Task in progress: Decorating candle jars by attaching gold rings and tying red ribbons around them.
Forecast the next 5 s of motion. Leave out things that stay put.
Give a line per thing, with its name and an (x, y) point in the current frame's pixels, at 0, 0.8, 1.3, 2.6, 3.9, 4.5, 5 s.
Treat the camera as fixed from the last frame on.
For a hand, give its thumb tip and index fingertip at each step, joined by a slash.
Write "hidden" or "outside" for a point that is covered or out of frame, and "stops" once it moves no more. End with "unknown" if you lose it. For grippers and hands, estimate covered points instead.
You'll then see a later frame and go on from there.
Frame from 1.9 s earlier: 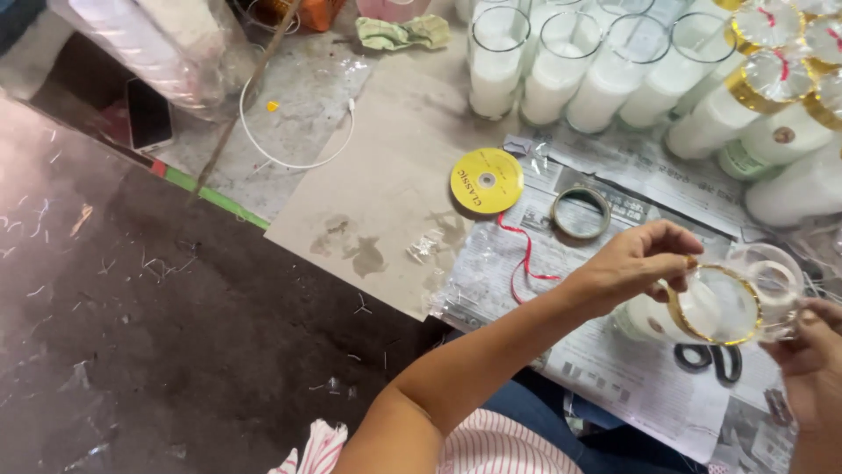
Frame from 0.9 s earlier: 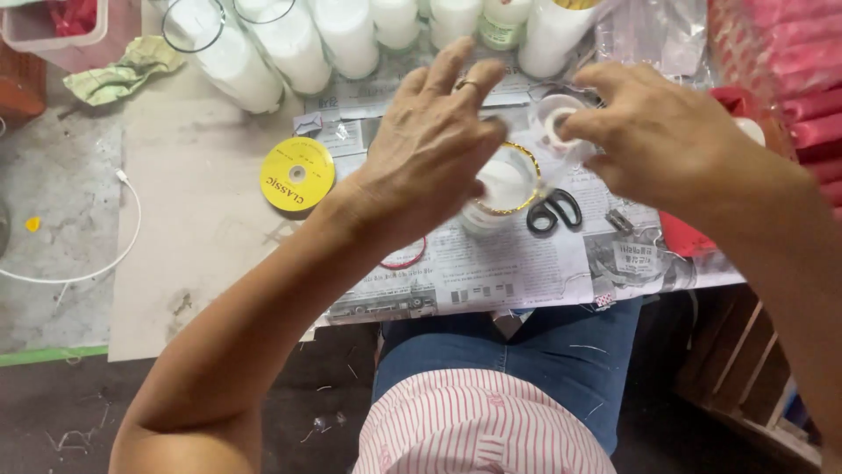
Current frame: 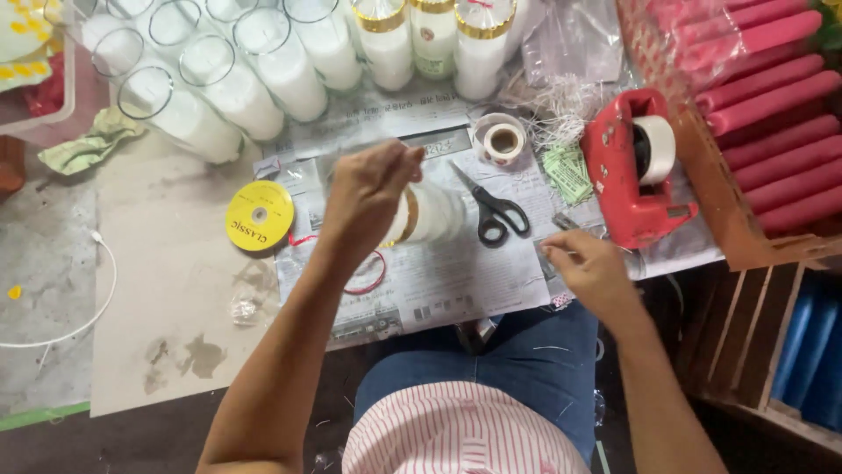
white candle jar with gold rim: (426, 215) (420, 214) (420, 236) (424, 233) (430, 235) stops
clear plastic wrapping sleeve: (429, 208) (411, 209) (396, 236) (393, 234) (419, 230) stops
left hand: (419, 148)/(419, 173) (363, 132)/(370, 172) (309, 209)/(330, 226) (298, 228)/(280, 225) (384, 226)/(379, 231) (384, 227)/(379, 236) (383, 219)/(369, 230)
right hand: (548, 252)/(543, 243) (482, 237)/(466, 224) (504, 230)/(500, 234) (497, 213)/(497, 208) (463, 215)/(463, 212) (469, 222)/(470, 217) (465, 215)/(475, 215)

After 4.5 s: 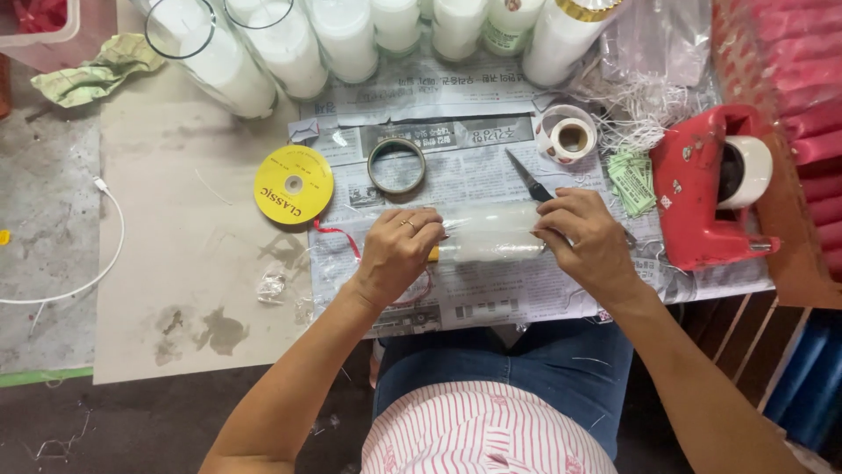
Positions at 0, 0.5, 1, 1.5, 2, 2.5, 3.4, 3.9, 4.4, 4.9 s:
piece of clear tape: hidden hidden hidden hidden (790, 233) (647, 283) (511, 203) hidden hidden hidden
piece of clear tape: hidden hidden hidden hidden hidden hidden hidden hidden (761, 215) (701, 291)
left hand: (446, 226)/(438, 235) (442, 215)/(425, 226) (444, 220)/(456, 217) (460, 265)/(459, 221) (455, 267)/(455, 219) (454, 266)/(454, 222) (444, 266)/(449, 221) (445, 266)/(453, 223) (459, 268)/(456, 225) (457, 265)/(456, 220)
right hand: (533, 230)/(538, 225) (533, 223)/(544, 225) (552, 211)/(559, 225) (790, 235)/(789, 228) (808, 241)/(811, 243) (666, 278)/(662, 275) (511, 191)/(519, 176) (810, 217)/(804, 223) (779, 226)/(772, 226) (723, 275)/(723, 274)

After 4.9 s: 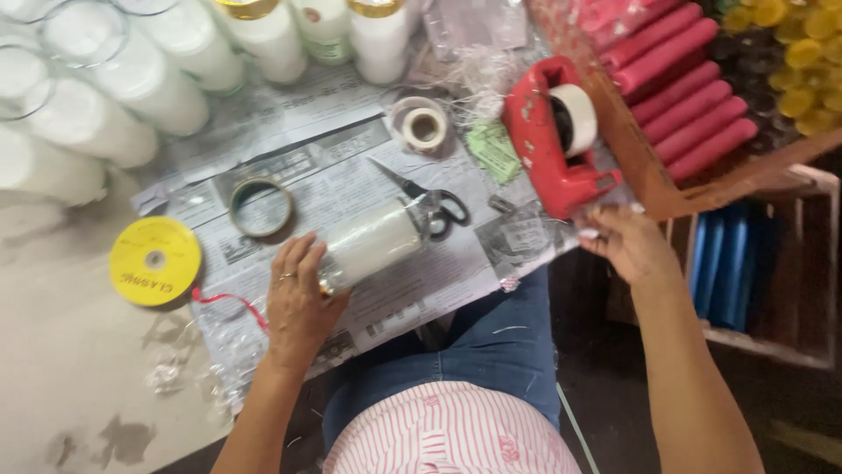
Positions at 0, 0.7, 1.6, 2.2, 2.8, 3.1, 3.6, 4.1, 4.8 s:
white candle jar with gold rim: (370, 245) (341, 260) (366, 246) (378, 202) (345, 249) (342, 245) (348, 244) (345, 245) (332, 246)
clear plastic wrapping sleeve: (374, 242) (341, 260) (370, 243) (381, 192) (346, 255) (347, 259) (349, 256) (348, 256) (333, 244)
piece of clear tape: (583, 232) (305, 261) hidden hidden hidden hidden hidden hidden hidden
left hand: (348, 285)/(322, 245) (341, 294)/(297, 252) (360, 261)/(330, 241) (369, 242)/(341, 174) (323, 274)/(305, 201) (351, 230)/(316, 191) (361, 225)/(350, 184) (365, 222)/(358, 195) (358, 261)/(352, 217)
right hand: (595, 212)/(595, 211) (312, 271)/(306, 259) (376, 304)/(375, 290) (368, 250)/(383, 203) (349, 287)/(372, 210) (349, 273)/(350, 248) (347, 270)/(347, 251) (359, 265)/(345, 252) (354, 240)/(344, 243)

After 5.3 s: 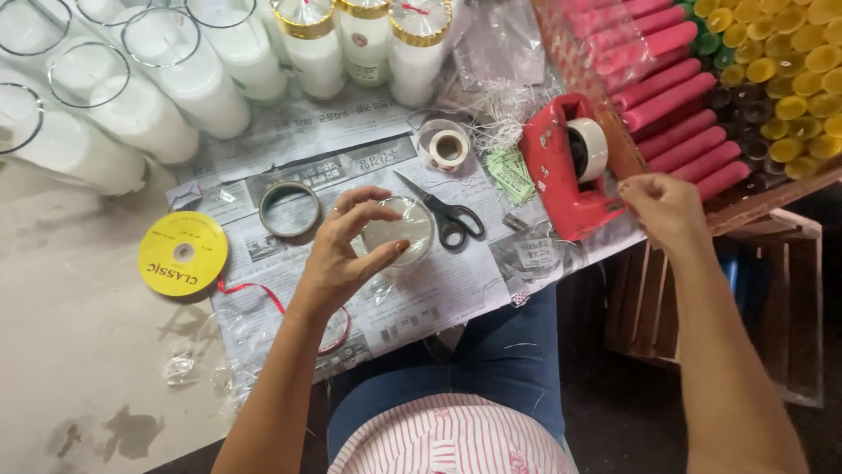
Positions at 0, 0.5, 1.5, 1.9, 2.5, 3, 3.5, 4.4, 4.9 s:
piece of clear tape: hidden (626, 180) (410, 228) (391, 224) hidden hidden hidden hidden hidden
piece of clear tape: hidden hidden hidden hidden hidden (608, 181) (595, 248) (382, 238) hidden
left hand: (406, 246)/(399, 223) (408, 246)/(401, 223) (398, 235)/(393, 225) (387, 231)/(386, 227) (384, 230)/(382, 230) (394, 230)/(392, 227) (395, 226)/(393, 223) (313, 267)/(323, 259) (364, 274)/(421, 280)
right hand: (623, 187)/(620, 188) (648, 196)/(648, 197) (420, 249)/(418, 239) (399, 241)/(408, 218) (487, 167)/(490, 162) (613, 190)/(612, 185) (610, 229)/(606, 231) (388, 246)/(387, 233) (363, 226)/(360, 211)

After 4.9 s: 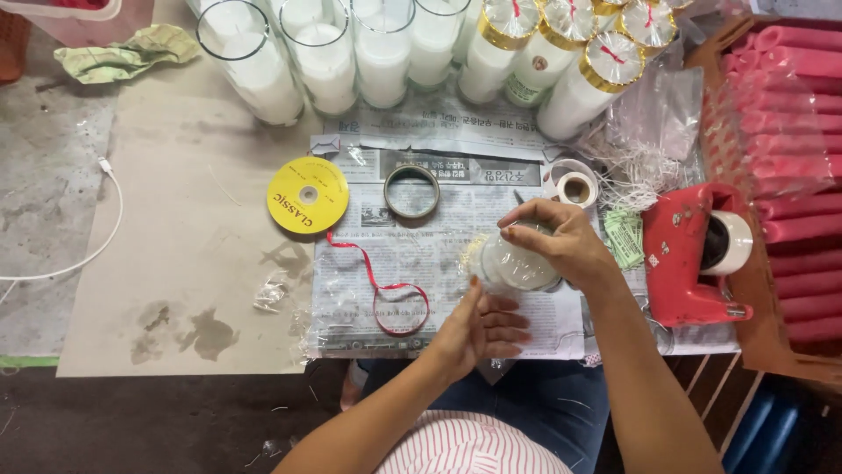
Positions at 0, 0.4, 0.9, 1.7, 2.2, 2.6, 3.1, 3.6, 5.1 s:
white candle jar with gold rim: (516, 259) (526, 293) (532, 261) (538, 268) (521, 246) (519, 257) stops
clear plastic wrapping sleeve: (516, 259) (526, 293) (543, 276) (559, 242) (530, 239) stops
short white string: hidden hidden hidden hidden hidden (654, 162) (663, 137) (694, 164) (702, 305)
left hand: (471, 278)/(516, 304) (505, 255)/(531, 267) (539, 308)/(535, 223) (570, 236)/(569, 238) (555, 271)/(557, 212) (550, 371)/(558, 361) (641, 254)/(637, 231) (680, 169)/(684, 167) (515, 307)/(494, 289)
right hand: (503, 236)/(502, 221) (587, 260)/(553, 266) (537, 285)/(583, 214) (481, 260)/(513, 223) (521, 292)/(540, 197) (650, 161)/(649, 158) (669, 124)/(668, 126) (726, 163)/(719, 155) (588, 329)/(599, 277)

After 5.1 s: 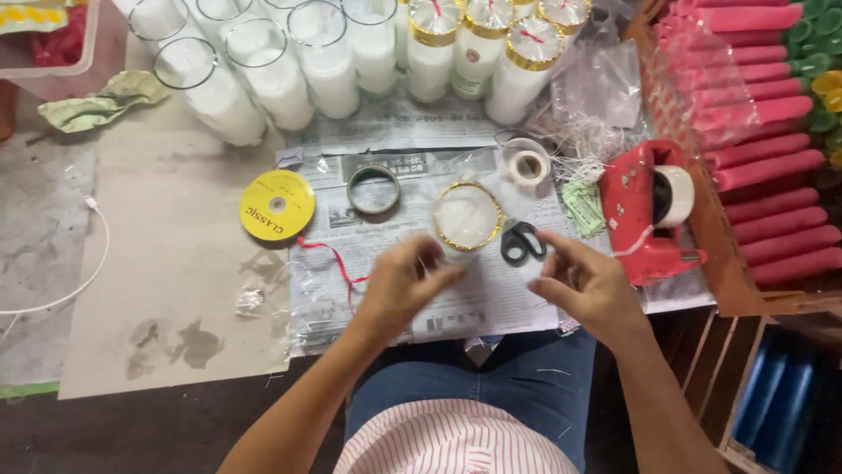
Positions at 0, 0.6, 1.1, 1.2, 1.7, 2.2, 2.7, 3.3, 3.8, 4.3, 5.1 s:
clear plastic wrapping sleeve: (464, 215) (479, 215) (482, 200) (485, 202) (481, 223) (504, 215) (497, 230) (479, 234) (491, 236) (494, 233) (482, 228)
short white string: (631, 246) hidden hidden hidden hidden hidden hidden hidden (512, 208) (495, 185) (492, 212)
left hand: (464, 274)/(446, 262) (478, 224)/(485, 209) (498, 231)/(491, 142) (490, 253)/(496, 162) (487, 221)/(488, 216) (495, 215)/(487, 215) (488, 213)/(480, 223) (492, 217)/(482, 223) (488, 218)/(481, 222) (495, 214)/(479, 219) (481, 208)/(478, 216)
right hand: (535, 286)/(540, 237) (456, 236)/(462, 210) (456, 235)/(462, 215) (466, 212)/(465, 208) (496, 211)/(493, 208) (516, 182)/(515, 204) (504, 206)/(529, 233) (496, 243)/(526, 255) (536, 208)/(526, 212) (486, 184)/(481, 185) (507, 217)/(501, 220)

